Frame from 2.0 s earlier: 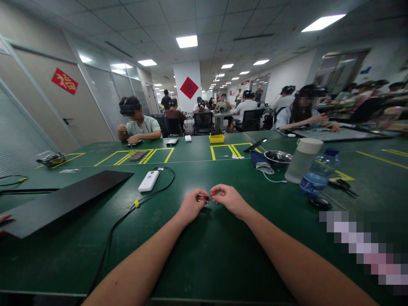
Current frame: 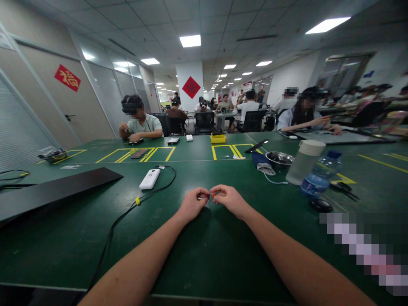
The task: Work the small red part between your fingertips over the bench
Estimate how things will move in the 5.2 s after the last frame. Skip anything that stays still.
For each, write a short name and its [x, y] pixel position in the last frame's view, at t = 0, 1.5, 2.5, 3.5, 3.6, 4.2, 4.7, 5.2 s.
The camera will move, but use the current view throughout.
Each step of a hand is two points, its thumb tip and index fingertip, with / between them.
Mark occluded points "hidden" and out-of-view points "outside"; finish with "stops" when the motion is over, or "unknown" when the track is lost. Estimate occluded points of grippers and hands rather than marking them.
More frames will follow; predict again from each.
left hand: [207, 199]/[211, 195] [208, 199]/[208, 195] [210, 197]/[209, 194] [208, 194]/[211, 191] [207, 193]/[210, 191] [206, 191]/[209, 192] [204, 189]/[210, 193] [206, 193]/[210, 194]
right hand: [215, 200]/[211, 192] [219, 191]/[221, 188] [212, 199]/[211, 193] [212, 199]/[208, 193] [212, 198]/[209, 192] [217, 195]/[213, 189] [215, 195]/[213, 189] [211, 196]/[208, 194]

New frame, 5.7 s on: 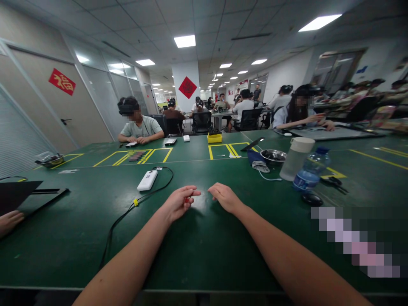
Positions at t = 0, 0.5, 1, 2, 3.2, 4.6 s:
left hand: [194, 190]/[194, 187] [153, 212]/[155, 207] [188, 195]/[185, 190] [204, 194]/[206, 191] [205, 203]/[210, 203] [206, 203]/[210, 201]
right hand: [212, 189]/[208, 194] [211, 192]/[214, 199] [211, 191]/[213, 198] [216, 201]/[213, 196] [218, 202]/[216, 201] [209, 197]/[209, 198]

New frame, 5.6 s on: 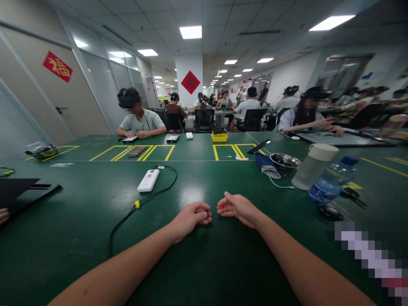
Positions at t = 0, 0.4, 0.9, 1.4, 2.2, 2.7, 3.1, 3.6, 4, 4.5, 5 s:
left hand: [209, 215]/[211, 209] [212, 210]/[213, 207] [214, 208]/[215, 204] [215, 209]/[215, 203] [212, 209]/[213, 203] [212, 208]/[214, 203] [213, 210]/[214, 204] [213, 209]/[215, 204] [214, 207]/[215, 202] stops
right hand: [225, 193]/[220, 204] [226, 191]/[220, 203] [225, 192]/[220, 203] [222, 202]/[219, 201] [220, 203]/[217, 205] [219, 205]/[217, 204] [219, 207]/[216, 205] [218, 207]/[216, 206] [219, 204]/[217, 203] [219, 206]/[217, 204] [219, 201]/[217, 204]

